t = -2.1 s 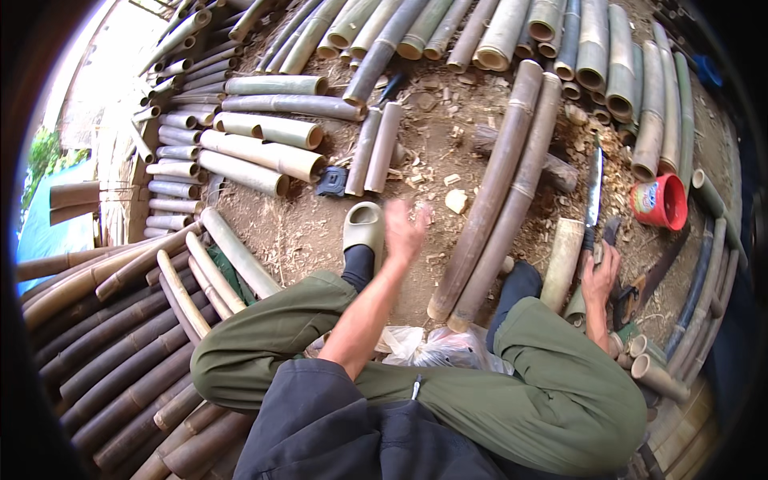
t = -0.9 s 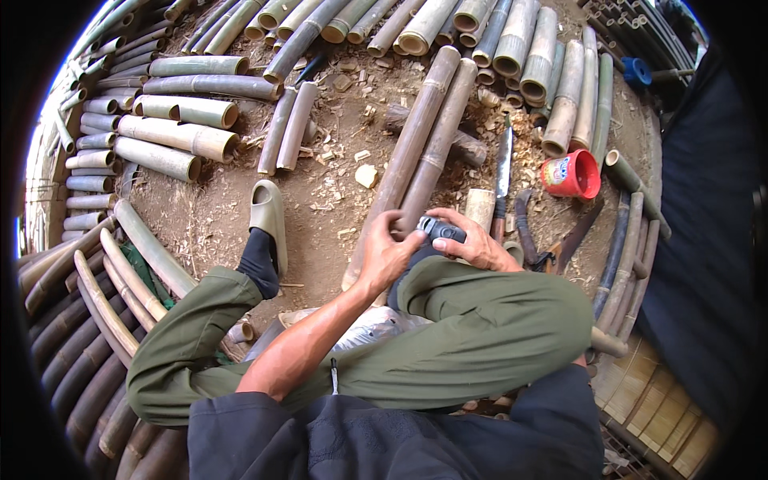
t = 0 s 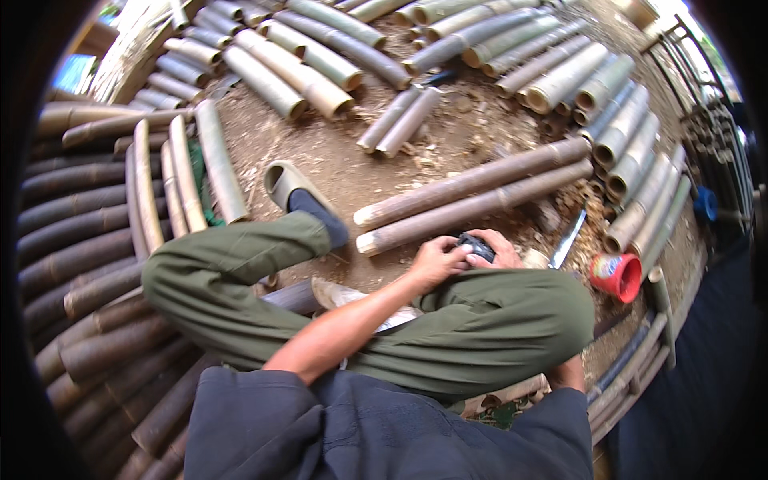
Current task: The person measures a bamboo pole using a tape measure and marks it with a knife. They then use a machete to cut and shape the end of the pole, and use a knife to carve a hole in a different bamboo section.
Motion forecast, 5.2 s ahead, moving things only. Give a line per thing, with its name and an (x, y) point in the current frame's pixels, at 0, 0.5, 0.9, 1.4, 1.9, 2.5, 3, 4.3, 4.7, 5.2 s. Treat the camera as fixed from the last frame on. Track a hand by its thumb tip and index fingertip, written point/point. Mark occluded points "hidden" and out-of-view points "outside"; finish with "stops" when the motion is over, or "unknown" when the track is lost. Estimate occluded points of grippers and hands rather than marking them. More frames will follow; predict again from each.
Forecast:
black tape measure: (475, 247) (539, 215) (605, 168) (596, 169) (596, 169) (599, 155) (594, 141) (487, 261) (490, 272) (490, 272)
thick brown bamboo pole: (476, 180) (476, 180) (476, 180) (476, 180) (476, 180) (476, 180) (476, 180) (491, 170) (474, 194) (484, 194)
brown bamboo pole with pale node ring: (480, 208) (480, 208) (480, 208) (480, 208) (480, 208) (480, 208) (480, 208) (479, 204) (484, 218) (497, 217)
left hand: (469, 248)/(464, 246) (367, 242)/(368, 248) (344, 249)/(342, 255) (332, 249)/(334, 255) (336, 249)/(333, 254) (328, 234)/(325, 239) (333, 231)/(333, 232) (426, 222)/(413, 182) (449, 221)/(436, 189) (459, 218)/(445, 190)
right hand: (470, 259)/(473, 234) (537, 227)/(536, 204) (602, 180)/(604, 160) (592, 176)/(597, 167) (592, 178)/(597, 170) (595, 164)/(599, 147) (591, 152)/(594, 134) (495, 259)/(503, 240) (559, 331)/(571, 328) (580, 337)/(586, 333)

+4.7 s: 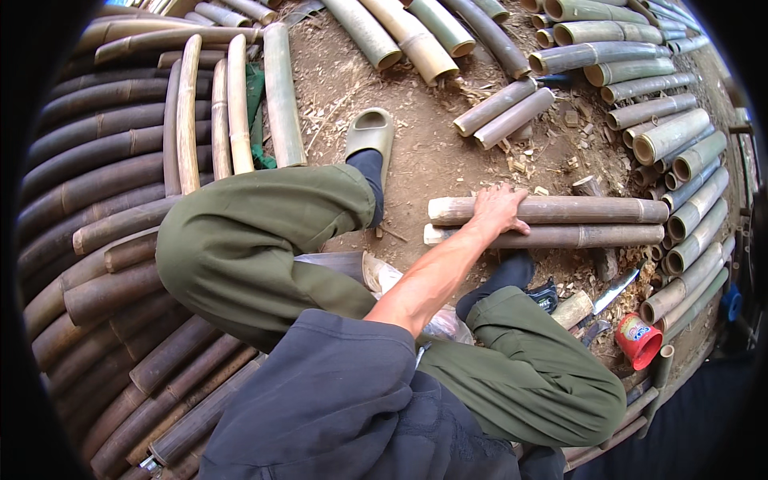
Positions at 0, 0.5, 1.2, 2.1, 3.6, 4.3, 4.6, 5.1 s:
thick brown bamboo pole: (552, 210) (559, 213) (593, 206) (581, 200) (581, 206) stops
brown bamboo pole with pale node ring: (552, 236) (562, 240) (577, 234) (565, 229) (561, 235) stops
dark curved knife: hidden hidden (575, 357) (575, 312) (584, 269) (580, 245) (581, 244) (581, 258)
left hand: (527, 236)/(524, 195) (536, 236)/(531, 200) (508, 253)/(522, 193) (500, 249)/(514, 191) (508, 253)/(514, 199) stops
right hand: (571, 366)/(581, 366) (587, 383)/(593, 380) (563, 356)/(569, 350) (567, 313)/(571, 301) (581, 264)/(579, 265) (573, 246)/(575, 246) (574, 244)/(575, 246) (576, 260)/(575, 262)

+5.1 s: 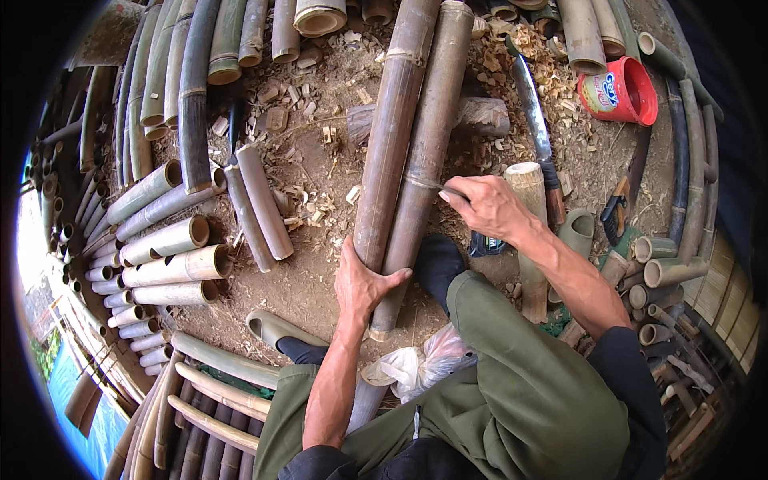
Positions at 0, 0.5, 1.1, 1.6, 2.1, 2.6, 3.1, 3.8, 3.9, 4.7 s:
thick brown bamboo pole: (389, 138) (389, 134) (386, 128) (392, 191) (383, 162) (380, 133) (373, 149) (163, 267) (154, 246) (149, 233)
brown bamboo pole with pale node ring: (424, 172) (422, 167) (423, 168) (453, 155) (435, 140) (408, 156) (417, 166) (417, 166) (417, 166) (335, 250)
dark curved knife: (444, 188) (427, 186) (442, 168) (525, 162) (572, 162) (587, 192) stops
left hand: (405, 272)/(350, 235) (404, 272)/(353, 236) (404, 272)/(348, 236) (419, 236)/(369, 217) (411, 250)/(362, 227) (400, 273)/(350, 244) (393, 270)/(349, 249) (164, 250)/(174, 266) (166, 225)/(146, 250) (300, 308)/(288, 272)
right hand: (446, 196)/(451, 190) (426, 192)/(436, 186) (455, 176)/(460, 171) (597, 165)/(605, 136) (573, 176)/(587, 152) (526, 218)/(539, 198) (527, 216)/(541, 199) (526, 202)/(537, 189) (531, 203)/(546, 190) (483, 247)/(479, 199)

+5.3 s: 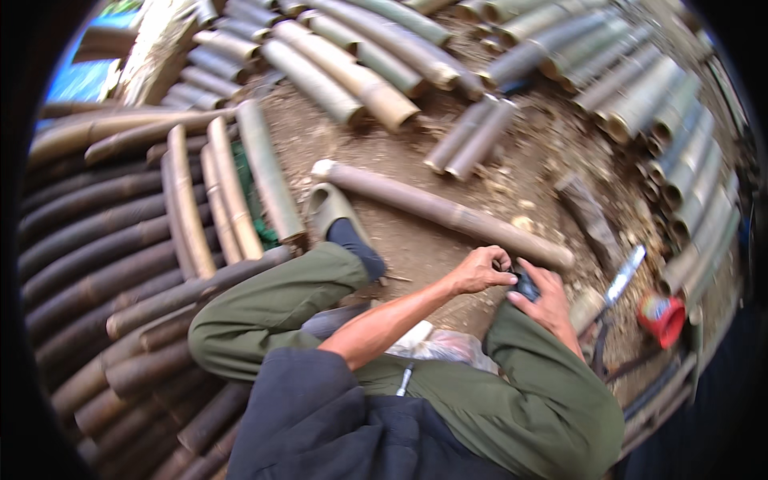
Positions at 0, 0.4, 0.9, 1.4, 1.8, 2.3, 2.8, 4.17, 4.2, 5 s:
black tape measure: (523, 284) (583, 271) (582, 279) (562, 275) (540, 308) (535, 332) stops
brown bamboo pole with pale node ring: (446, 214) (446, 214) (446, 214) (446, 214) (446, 214) (444, 203) (447, 181) (414, 201) (414, 201) (433, 214)
long machete: (622, 280) (622, 280) (622, 280) (622, 280) (622, 280) (622, 280) (622, 280) (616, 281) (615, 281) (581, 243)
short dark wooden log: (589, 222) (589, 222) (589, 222) (589, 222) (589, 222) (589, 222) (554, 220) (553, 254) stops
left hand: (513, 281)/(503, 269) (296, 179)/(297, 182) (293, 165)/(290, 166) (288, 158)/(287, 163) (398, 177)/(397, 176) (498, 246)/(527, 216) (512, 224)/(536, 196) (374, 153)/(374, 160) (377, 156)/(376, 163) (470, 243)/(483, 218)
right hand: (512, 297)/(525, 259) (580, 282)/(591, 254) (572, 286)/(584, 266) (565, 283)/(575, 263) (542, 314)/(558, 295) (584, 261)/(616, 244) (529, 247)/(552, 258) (584, 316)/(600, 314) (585, 320)/(601, 317) (565, 295)/(578, 286)

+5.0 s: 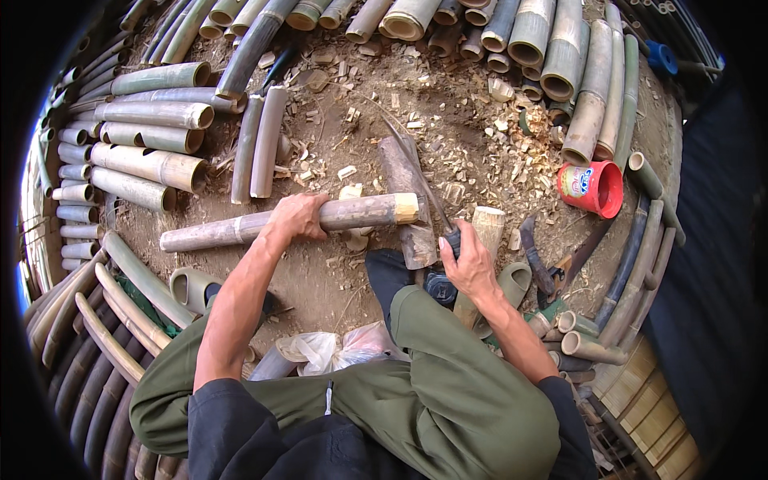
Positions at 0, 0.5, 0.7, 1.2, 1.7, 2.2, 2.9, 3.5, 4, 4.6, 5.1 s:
long machete: (420, 178) (405, 183) (401, 144) (408, 186) (403, 167) (409, 184) (408, 147) (416, 187) (416, 174) (418, 181) (406, 143)
left hand: (322, 238)/(324, 204) (322, 232)/(317, 201) (321, 234)/(317, 211) (322, 226)/(323, 207) (320, 219)/(323, 200) (330, 238)/(328, 199) (334, 236)/(326, 207) (336, 237)/(330, 211) (329, 215)/(334, 197) (332, 236)/(331, 200) (337, 237)/(328, 209)
right hand: (444, 239)/(457, 219) (430, 225)/(443, 209) (426, 242)/(444, 216) (435, 235)/(447, 223) (427, 227)/(444, 207) (435, 231)/(449, 219) (426, 220)/(444, 202) (439, 230)/(454, 217) (436, 217)/(449, 202) (439, 226)/(451, 213) (431, 218)/(445, 199)

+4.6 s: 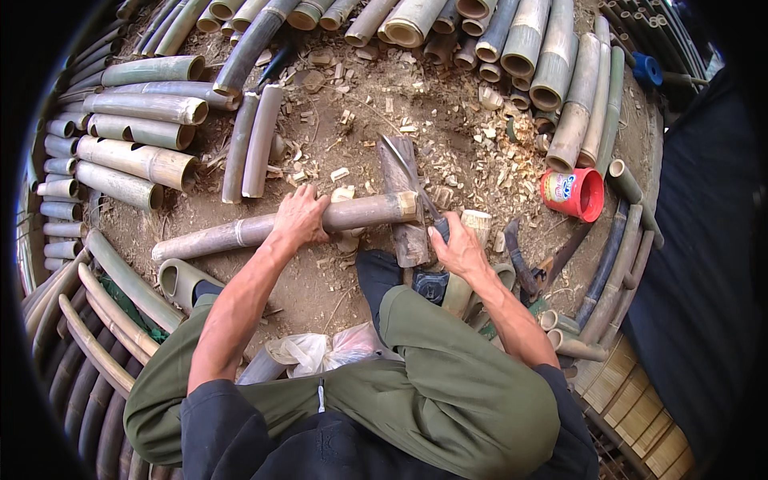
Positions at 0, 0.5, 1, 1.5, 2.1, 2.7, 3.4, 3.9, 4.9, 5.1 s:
long machete: (415, 186) (411, 149) (500, 146) (414, 186) (410, 191) (416, 129) (418, 192) (411, 141) (417, 183) (426, 137)
left hand: (324, 238)/(323, 202) (329, 239)/(320, 210) (321, 221)/(323, 207) (319, 221)/(323, 201) (330, 237)/(325, 206) (317, 225)/(320, 208) (323, 229)/(326, 201) (304, 229)/(304, 205) (308, 211)/(314, 197) (301, 214)/(307, 199)
right hand: (431, 230)/(442, 218) (427, 222)/(440, 204) (441, 231)/(455, 210) (437, 224)/(448, 211) (437, 229)/(449, 215) (430, 219)/(442, 202) (434, 222)/(446, 213) (431, 225)/(444, 205) (437, 226)/(450, 212) (432, 219)/(444, 203)

